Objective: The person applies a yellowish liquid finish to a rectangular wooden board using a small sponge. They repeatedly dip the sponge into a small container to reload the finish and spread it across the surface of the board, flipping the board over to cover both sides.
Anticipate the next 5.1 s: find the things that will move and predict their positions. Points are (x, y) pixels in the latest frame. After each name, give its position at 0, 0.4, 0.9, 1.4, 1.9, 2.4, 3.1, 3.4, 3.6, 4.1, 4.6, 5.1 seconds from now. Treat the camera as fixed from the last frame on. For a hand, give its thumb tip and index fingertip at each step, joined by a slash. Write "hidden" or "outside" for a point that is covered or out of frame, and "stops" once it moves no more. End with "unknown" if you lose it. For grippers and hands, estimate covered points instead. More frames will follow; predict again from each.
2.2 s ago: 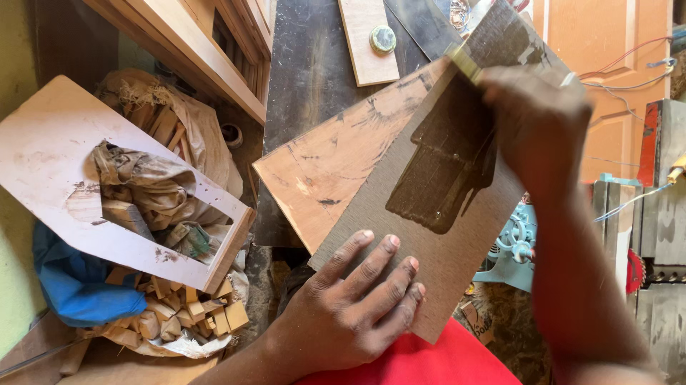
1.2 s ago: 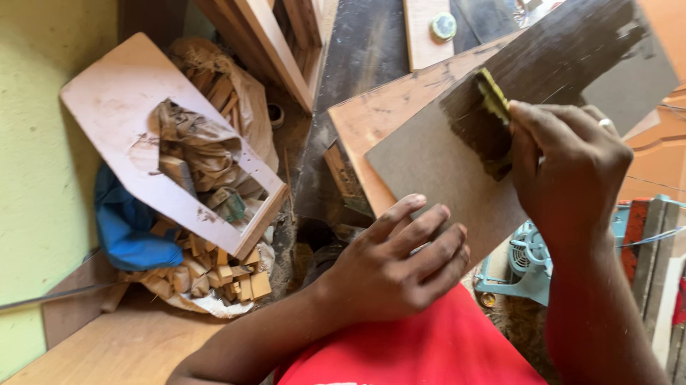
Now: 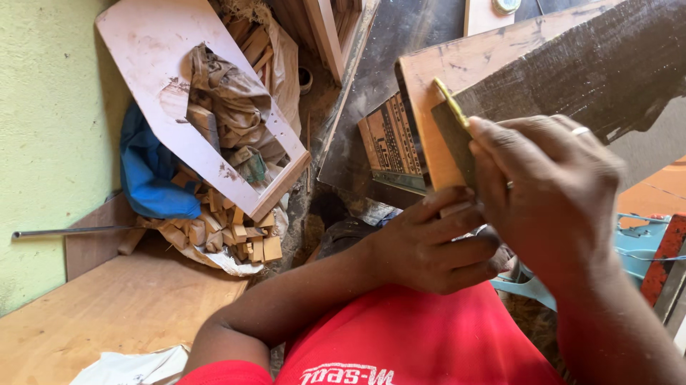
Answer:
dark brown laminate sheet: (590, 118) (573, 113) (558, 100) (548, 93) (607, 121) stops
small flat yellow-edged spreader: (452, 109) (434, 114) (474, 216) (472, 217) (488, 224) (479, 261) (496, 153) (579, 194) (493, 176) (522, 221) (602, 139) (619, 112)
left hand: (490, 255)/(498, 252) (486, 261)/(494, 252) (476, 275)/(464, 267) (482, 259)/(443, 265) (478, 258)/(440, 275) (447, 249)/(442, 280) (469, 234)/(454, 229) (468, 223)/(449, 216) (461, 199)/(450, 197) (465, 217)/(460, 211) (472, 227)/(483, 230) (491, 232)/(477, 238)
right hand: (488, 136)/(487, 124) (462, 142)/(461, 129) (513, 209)/(497, 205) (511, 204)/(498, 208) (528, 213)/(518, 221) (509, 249)/(505, 255) (544, 122)/(526, 138) (610, 165)/(602, 179) (541, 165)/(528, 174) (552, 177)/(536, 189) (653, 89)/(634, 118) (630, 58)/(611, 73)

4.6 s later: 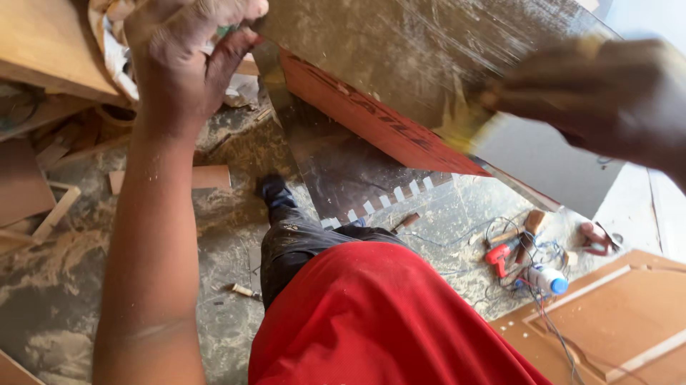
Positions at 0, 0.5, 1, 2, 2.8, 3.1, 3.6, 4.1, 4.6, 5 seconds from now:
small flat yellow-edged spreader: (467, 120) (504, 113) (540, 107) (646, 106) (627, 161) (586, 170) (558, 122) (505, 82) (477, 116) (497, 147)
left hand: (257, 31)/(254, 15) (274, 68)/(248, 40) (263, 69)/(242, 34) (273, 51)/(264, 25) (317, 61)/(294, 26) (348, 55)/(316, 27) (348, 53)/(333, 23) (352, 57)/(329, 22) (341, 41)/(326, 15) (339, 43)/(331, 15)
right hand: (546, 93)/(507, 100) (551, 49)/(522, 31) (591, 93)/(566, 74) outside/(685, 120) (667, 191)/(658, 181) (616, 207)/(603, 198) (587, 158)/(572, 159) (525, 134)/(512, 127) (495, 148)/(494, 135) (503, 186)/(524, 181)

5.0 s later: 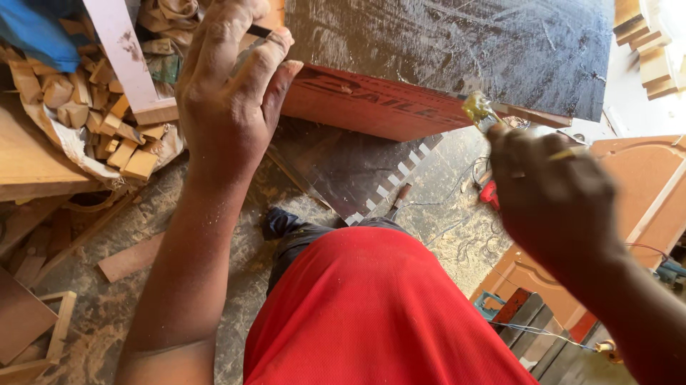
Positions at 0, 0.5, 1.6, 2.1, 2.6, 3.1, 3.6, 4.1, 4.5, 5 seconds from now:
dark brown laminate sheet: (448, 45) (448, 45) (448, 45) (458, 53) (475, 75) (419, 81) (580, 104) (572, 92) (616, 79) outside
small flat yellow-edged spreader: (482, 113) (506, 108) (399, 45) (486, 107) (636, 111) (613, 86) (570, 158) (577, 127) (632, 89) (641, 136)
left hand: (299, 60)/(283, 34) (298, 56)/(287, 30) (303, 45)/(289, 25) (271, 40)/(278, 39) (255, 84)/(263, 59) (189, 104)/(178, 99) (501, 163)/(474, 148) (505, 141)/(476, 126) (514, 140)/(470, 128) (635, 62)/(596, 31)
right hand: (500, 149)/(518, 138) (537, 143)/(531, 144) (442, 57)/(435, 56) (524, 84)/(493, 81) (616, 116)/(610, 106) (612, 109)/(612, 106) (604, 157)/(603, 154) (606, 133)/(607, 128) (635, 116)/(634, 111) (648, 150)/(638, 145)

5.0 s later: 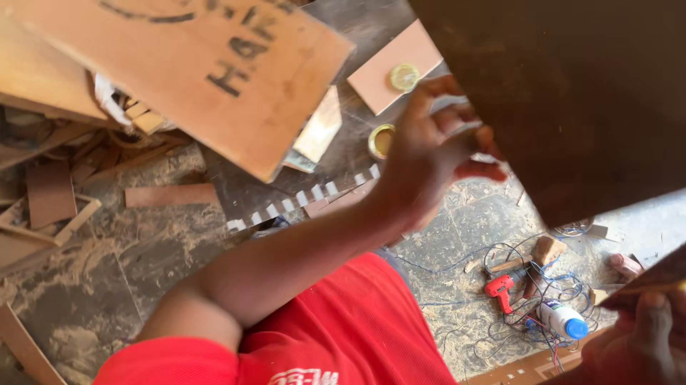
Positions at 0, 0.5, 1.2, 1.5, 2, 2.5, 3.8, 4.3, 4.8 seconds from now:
dark brown laminate sheet: (573, 91) (486, 48) (505, 70) (505, 70) (505, 70) (505, 70) (505, 70) (505, 70) hidden
small flat yellow-edged spreader: (648, 283) (621, 351) (424, 148) (406, 142) (410, 152) (433, 153) (339, 50) (387, 112) outside
plywood box with black lettering: (193, 64) (193, 64) (193, 64) (193, 64) (193, 64) (193, 64) (193, 64) (193, 64) outside
left hand: (478, 137)/(459, 90) (474, 96)/(464, 77) (389, 160)/(385, 119) (408, 172)/(390, 125) (406, 164)/(386, 136) (407, 168)/(388, 143) (185, 114)/(168, 21) outside outside
right hand: (651, 309)/(638, 294) (618, 369)/(607, 352) (445, 158)/(446, 153) (409, 150)/(406, 145) (428, 157)/(425, 153) (452, 170)/(453, 169) (377, 78)/(349, 63) (407, 138)/(405, 126) (426, 41)/(418, 35)

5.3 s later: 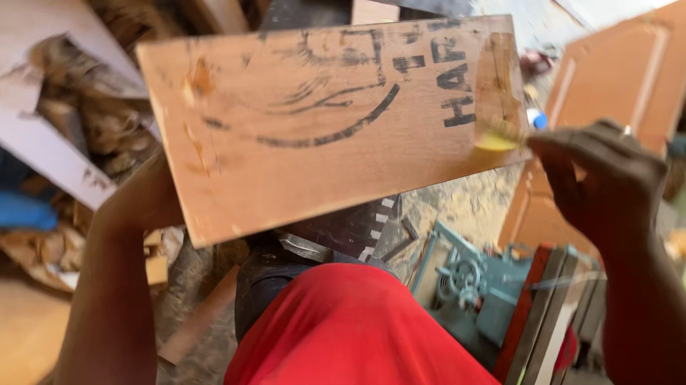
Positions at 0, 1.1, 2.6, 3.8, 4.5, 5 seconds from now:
small flat yellow-edged spreader: (499, 140) (414, 65) (361, 102) (473, 52) (482, 54) (470, 51)
plywood box with black lettering: (338, 120) (361, 144) (343, 130) (346, 124) (311, 123) (312, 108)
left hand: (231, 196)/(220, 125) (267, 212)/(244, 142) (252, 215)/(240, 173) (247, 201)/(237, 171) (218, 208)/(220, 174) (202, 166)/(205, 150)
right hand: (536, 135)/(532, 136) (421, 24)/(421, 30) (395, 62)/(386, 59) (478, 27)/(458, 30) (512, 26)/(496, 27) (543, 47)/(523, 47)

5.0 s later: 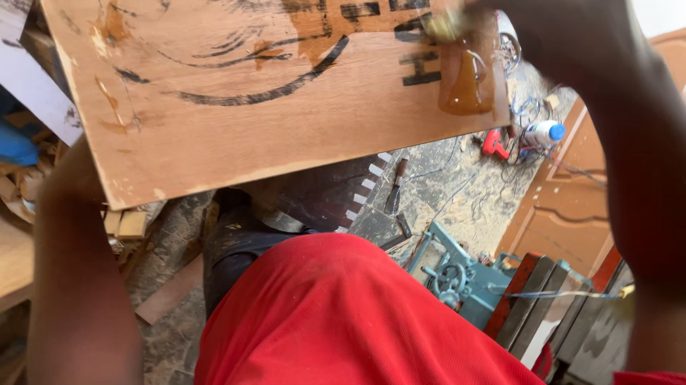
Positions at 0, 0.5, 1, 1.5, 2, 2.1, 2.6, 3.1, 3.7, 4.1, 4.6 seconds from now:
small flat yellow-edged spreader: (448, 26) (489, 82) (477, 70) (327, 71) (381, 60) (392, 58) (217, 114) (236, 118) (264, 125) (285, 129) hidden
plywood box with black lettering: (284, 75) (298, 93) (299, 89) (295, 93) (298, 103) (298, 105) (296, 110) (295, 96) (290, 77) (270, 73) (280, 85)
left hand: (147, 124)/(157, 108) (173, 168)/(175, 129) (190, 166)/(186, 101) (196, 163)/(201, 123) (210, 179)/(209, 146) (210, 183)/(209, 142) (211, 191)/(210, 132) (222, 181)/(213, 135) (210, 160)/(210, 135) (210, 151)/(199, 109) (225, 181)/(169, 82)
right hand: (530, 30)/(506, 26) (507, 105)/(506, 97) (491, 106)/(482, 105) (333, 117)/(328, 93) (302, 169)/(296, 141) (370, 130)/(366, 100) (242, 160)/(227, 121) (336, 202)/(335, 204) (420, 127)/(410, 131) (283, 160)/(286, 162) (280, 153)/(273, 131)

